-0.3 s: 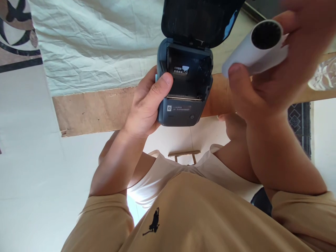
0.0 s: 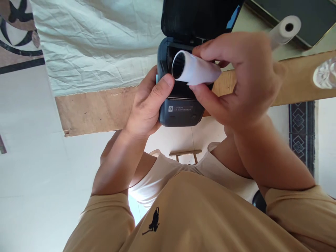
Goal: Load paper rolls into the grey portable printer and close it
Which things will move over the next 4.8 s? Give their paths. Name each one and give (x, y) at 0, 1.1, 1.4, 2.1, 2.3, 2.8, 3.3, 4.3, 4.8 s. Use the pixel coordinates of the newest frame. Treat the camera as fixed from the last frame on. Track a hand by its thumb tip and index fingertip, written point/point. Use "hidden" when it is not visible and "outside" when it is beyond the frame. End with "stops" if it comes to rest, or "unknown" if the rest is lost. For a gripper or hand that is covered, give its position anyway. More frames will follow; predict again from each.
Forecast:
grey portable printer: (185, 76) (187, 76) (189, 80) (189, 83) stops
thin paper roll with wide black core: (195, 69) (189, 85) (190, 99) (188, 109) stops
left hand: (164, 69)/(181, 72) (181, 111)/(170, 46) (185, 113)/(174, 46) (174, 88)/(180, 62) (173, 89)/(179, 63) (171, 89)/(178, 62) (167, 90)/(176, 63) (168, 86)/(176, 63) (152, 73)/(182, 59)
right hand: (197, 83)/(196, 64) (219, 83)/(262, 3) (247, 94)/(240, 10) (196, 99)/(201, 48) (197, 99)/(203, 47) (198, 103)/(202, 47) (197, 100)/(202, 46) stops

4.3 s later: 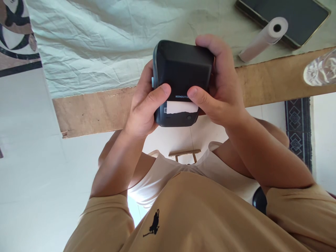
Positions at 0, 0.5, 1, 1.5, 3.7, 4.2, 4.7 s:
grey portable printer: (182, 83) (182, 83) (183, 83) (183, 83) (184, 74) (186, 82) (176, 75)
thin paper roll with wide black core: (182, 106) (183, 106) (183, 106) (182, 107) (185, 80) (186, 89) hidden
left hand: (162, 86)/(170, 63) (146, 73)/(174, 59) (144, 62)/(176, 51) (143, 63)/(179, 57) (155, 72)/(175, 56) (168, 75)/(178, 60) (154, 67)/(172, 63)
right hand: (191, 98)/(192, 46) (189, 97)/(192, 48) (188, 95)/(192, 48) (188, 95)/(192, 49) (237, 24)/outside (191, 93)/(189, 77) unknown

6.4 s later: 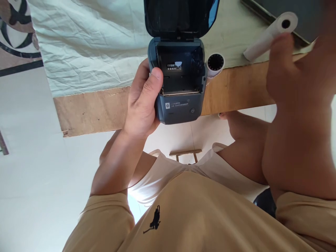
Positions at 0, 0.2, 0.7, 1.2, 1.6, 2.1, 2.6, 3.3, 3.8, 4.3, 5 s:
grey portable printer: (177, 74) (179, 73) (178, 74) (179, 74) (180, 76) (181, 77) (181, 76) (182, 77) (184, 78) (185, 82) (185, 82)
thick paper roll with narrow core: (270, 37) (279, 29) (267, 39) (222, 62) (195, 76) (184, 83) (184, 82) (186, 84) (188, 85) (191, 106) (193, 106)
left hand: (156, 64)/(168, 58) (155, 62)/(173, 53) (154, 61)/(175, 58) (154, 63)/(175, 62) (159, 66)/(175, 63) (160, 76)/(173, 61) (182, 97)/(171, 43) (183, 102)/(171, 45) (185, 104)/(172, 41) (185, 109)/(172, 48) (183, 101)/(171, 43)

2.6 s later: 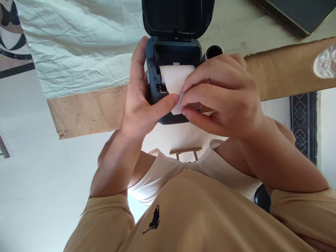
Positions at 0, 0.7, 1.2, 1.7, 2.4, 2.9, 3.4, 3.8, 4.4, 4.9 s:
grey portable printer: (174, 73) (176, 73) (178, 74) (179, 79) (180, 78) (177, 80) (176, 78) (180, 74) (177, 73) (176, 72)
thick paper roll with narrow core: (177, 78) (177, 80) (180, 82) (184, 104) hidden (175, 108) (177, 105) hidden (180, 103) (181, 101)
left hand: (177, 95)/(162, 37) (178, 100)/(163, 39) (180, 101)/(164, 34) (180, 108)/(163, 43) (178, 99)/(163, 37) (165, 88)/(169, 63) (165, 84)/(167, 60) (153, 82)/(169, 41) (133, 52)/(172, 58) (138, 52)/(174, 59)
right hand: (185, 108)/(187, 106) (199, 90)/(224, 7) unknown

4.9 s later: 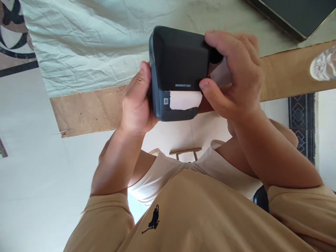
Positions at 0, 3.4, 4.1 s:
thin paper roll with wide black core: (219, 67) (219, 67) (214, 74)
thick paper roll with narrow core: (185, 99) (271, 30) (271, 30)
left hand: (143, 53)/(177, 60) (141, 69)/(167, 68) (141, 67)/(169, 68)
right hand: (202, 84)/(202, 42) (242, 66)/(248, 42) (208, 87)/(206, 71)

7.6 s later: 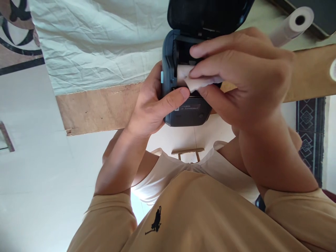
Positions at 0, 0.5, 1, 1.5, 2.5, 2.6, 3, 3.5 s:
grey portable printer: (189, 73) (192, 70) (192, 70) (195, 76) stops
thin paper roll with wide black core: (192, 76) (192, 80) (197, 83) (197, 105) stops
left hand: (180, 93)/(184, 68) (192, 95)/(186, 61) (184, 110)/(179, 45) (189, 112)/(179, 51) (183, 90)/(180, 53) (181, 89)/(184, 52) (173, 84)/(182, 52) (162, 54)/(191, 52)
right hand: (201, 83)/(192, 77) (197, 131)/(185, 106) (223, 84)/(250, 15) (243, 66)/(222, 30) (208, 90)/(207, 40) (207, 88)/(205, 43) (205, 89)/(203, 46) (205, 91)/(204, 42)

